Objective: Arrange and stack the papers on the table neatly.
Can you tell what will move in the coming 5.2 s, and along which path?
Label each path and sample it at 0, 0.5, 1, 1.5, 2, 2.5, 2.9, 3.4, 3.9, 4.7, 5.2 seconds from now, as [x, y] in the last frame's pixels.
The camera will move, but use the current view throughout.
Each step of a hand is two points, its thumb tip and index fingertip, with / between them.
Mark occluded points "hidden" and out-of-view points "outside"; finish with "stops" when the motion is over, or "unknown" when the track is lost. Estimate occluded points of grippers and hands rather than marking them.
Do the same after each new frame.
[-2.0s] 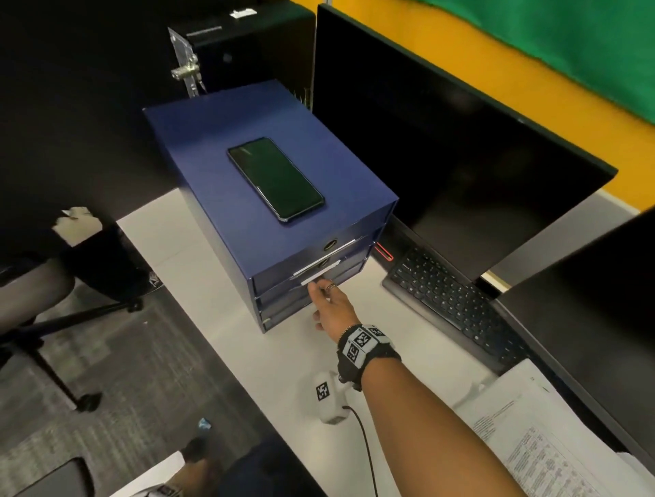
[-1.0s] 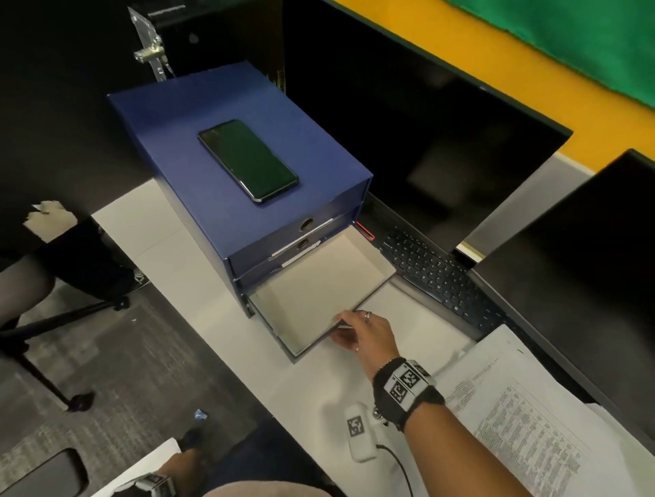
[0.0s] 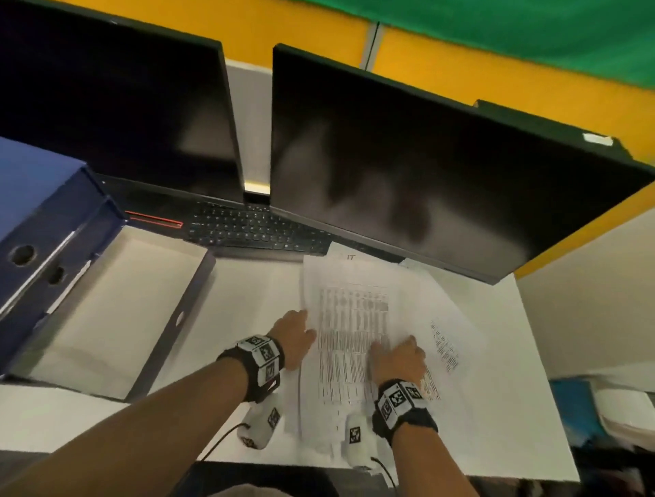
stack of printed papers: [353, 343] [323, 339] [304, 333] [299, 332] [305, 330] [295, 325] [290, 325] [288, 328] [283, 330] [301, 329] [293, 330]
left hand: [312, 329]/[300, 319] [283, 316]/[272, 303] [267, 312]/[256, 294] [266, 313]/[264, 306] [276, 310]/[267, 302] [255, 309]/[252, 300] [248, 310]/[246, 301] [258, 310]/[256, 301] [259, 306]/[258, 301] [267, 316]/[251, 301] [252, 312]/[247, 301]
right hand: [376, 345]/[412, 340] [383, 351]/[427, 353] [360, 350]/[405, 339] [445, 265]/[448, 259] [343, 320]/[368, 310] [363, 351]/[415, 336] [380, 341]/[387, 342] [470, 260]/[475, 262] [422, 205]/[420, 209] [362, 319]/[372, 307] [377, 352]/[381, 353]

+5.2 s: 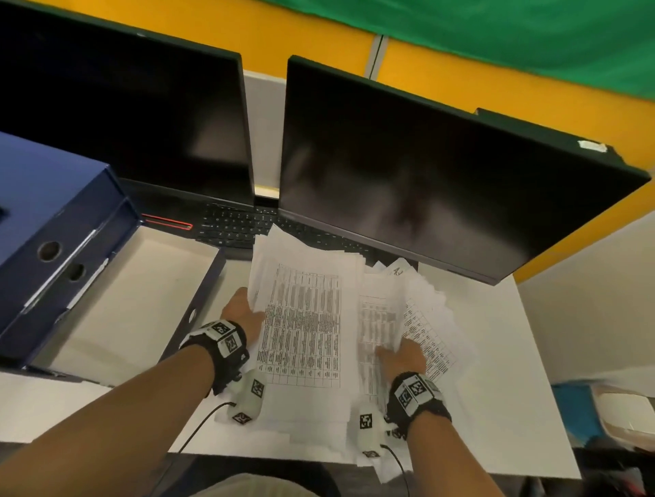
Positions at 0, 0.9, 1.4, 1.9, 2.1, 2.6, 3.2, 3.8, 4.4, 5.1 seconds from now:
stack of printed papers: [303, 326] [301, 321] [294, 320] [308, 321] [333, 316] [306, 327] [307, 326] [306, 327] [308, 320] [298, 311]
left hand: [261, 311]/[256, 300] [258, 313]/[251, 301] [251, 310]/[248, 299] [276, 300]/[266, 296] [264, 295]/[263, 306] [265, 317]/[255, 300] [266, 318]/[255, 302] [268, 315]/[260, 304] [269, 319]/[262, 308] [259, 315]/[254, 306]
right hand: [381, 350]/[386, 352] [366, 342]/[410, 351] [397, 327]/[404, 333] [424, 251]/[437, 248] [385, 295]/[402, 285] [404, 343]/[441, 338] [386, 344]/[420, 335] [452, 259]/[458, 251] [396, 337]/[437, 326] [467, 276]/[474, 277]

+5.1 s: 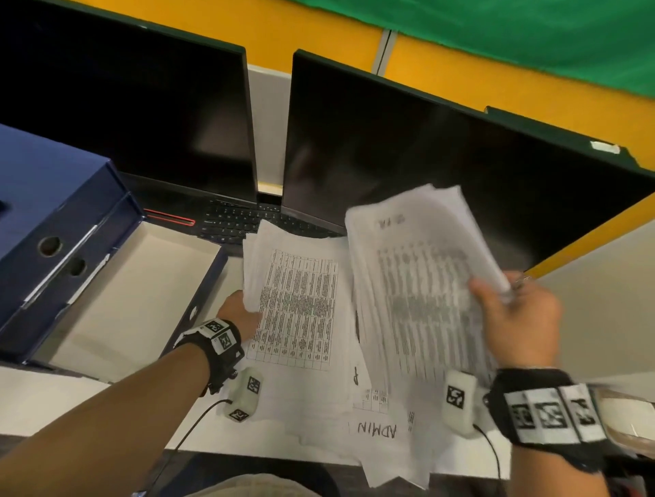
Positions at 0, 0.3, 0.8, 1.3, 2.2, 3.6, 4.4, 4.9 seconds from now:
stack of printed papers: [299, 310] [348, 304] [310, 325] [362, 214] [314, 247] [301, 229] [297, 318] [323, 311]
left hand: [260, 313]/[255, 304] [285, 306]/[277, 307] [278, 313]/[274, 294] [288, 237]/[285, 215] [274, 250]/[273, 233] [265, 239]/[263, 226] [271, 301]/[255, 304] [251, 276]/[252, 304]
right hand: [472, 279]/[479, 280] [429, 267]/[435, 264] [345, 325]/[379, 310] [390, 254]/[406, 247] [366, 348]/[423, 343] [385, 359]/[430, 351] [455, 282]/[466, 271] [376, 303]/[387, 298]

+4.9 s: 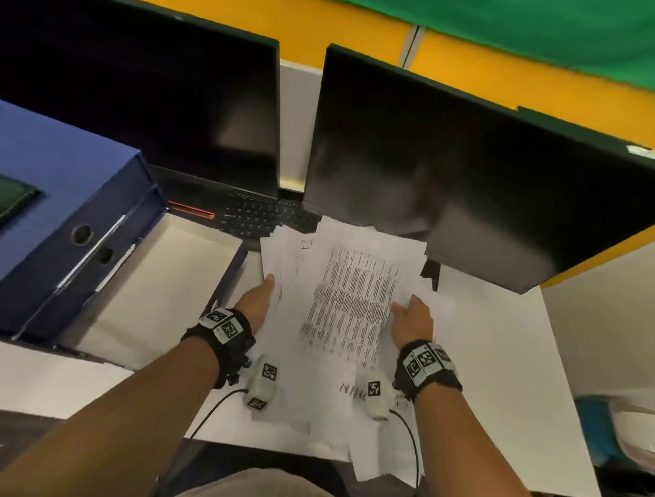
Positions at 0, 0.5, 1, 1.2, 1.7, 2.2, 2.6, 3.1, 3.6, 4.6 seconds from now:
stack of printed papers: [340, 309] [313, 313] [309, 315] [308, 315] [308, 316] [351, 298] [323, 314] [324, 297] [354, 262] [319, 212]
left hand: [270, 271]/[268, 299] [285, 302]/[270, 295] [278, 304]/[269, 292] [277, 305]/[269, 293] [275, 305]/[267, 294] [284, 284]/[272, 294] [282, 283]/[260, 290] [288, 284]/[288, 265] [321, 259]/[293, 220] [282, 225]/[276, 201]
right hand: [394, 303]/[405, 299] [361, 312]/[372, 300] [382, 346]/[433, 344] [385, 346]/[429, 345] [427, 326]/[432, 328] [412, 287]/[423, 271] [370, 316]/[386, 295] [353, 307]/[373, 294] [399, 259]/[431, 226] [374, 353]/[439, 347]

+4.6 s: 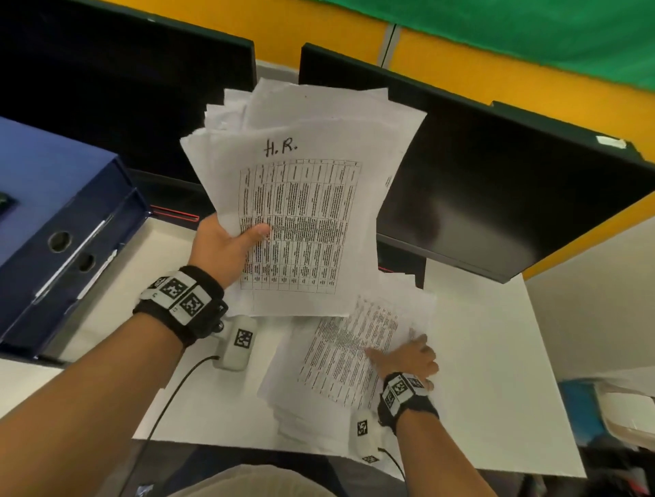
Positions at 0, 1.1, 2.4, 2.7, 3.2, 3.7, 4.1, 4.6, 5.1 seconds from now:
stack of printed papers: [302, 210] [328, 307] [306, 324] [301, 325] [327, 308] [311, 312] [356, 213] [337, 252] [329, 246]
left hand: [265, 225]/[259, 201] [274, 300]/[269, 298] [267, 313]/[257, 301] [265, 314]/[253, 302] [257, 267]/[257, 297] [280, 291]/[275, 273] [283, 225]/[277, 193] [294, 238]/[283, 212] [295, 252]/[279, 221]
right hand: [364, 348]/[427, 339] [407, 278]/[426, 263] [382, 350]/[405, 349] [455, 291]/[465, 296] [385, 289]/[402, 280] [344, 311]/[381, 296] [393, 246]/[397, 244] [389, 249]/[404, 236] [355, 275]/[384, 251]

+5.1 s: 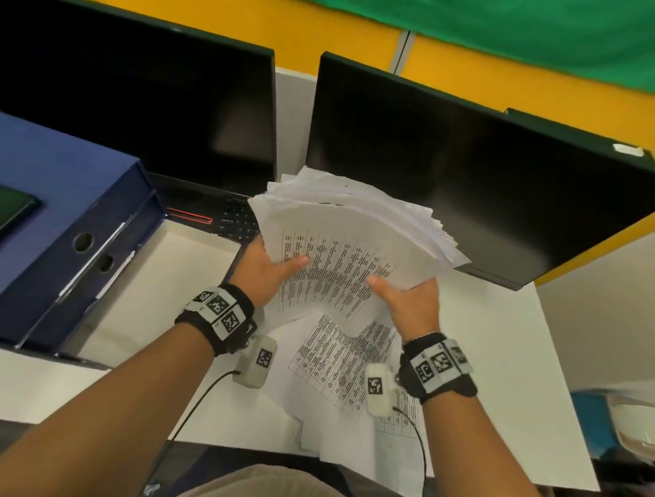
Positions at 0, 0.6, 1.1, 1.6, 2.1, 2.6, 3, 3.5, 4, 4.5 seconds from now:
stack of printed papers: [343, 251] [347, 216] [338, 191] [324, 286] [340, 308] [316, 322] [312, 323] [307, 317] [340, 317] [325, 335]
left hand: [309, 257]/[294, 225] [299, 227]/[295, 207] [298, 203]/[290, 178] [291, 262]/[287, 250] [270, 285]/[273, 299] [279, 307]/[264, 298] [276, 312]/[262, 303] [261, 305]/[257, 298] [263, 274]/[280, 305] [293, 294]/[268, 298]
right hand: [368, 280]/[397, 256] [386, 353]/[406, 340] [363, 354]/[410, 353] [450, 327]/[463, 332] [401, 296]/[422, 280] [394, 357]/[443, 366] [378, 353]/[400, 358] [454, 292]/[477, 285] [384, 292]/[401, 278] [368, 335]/[391, 319]

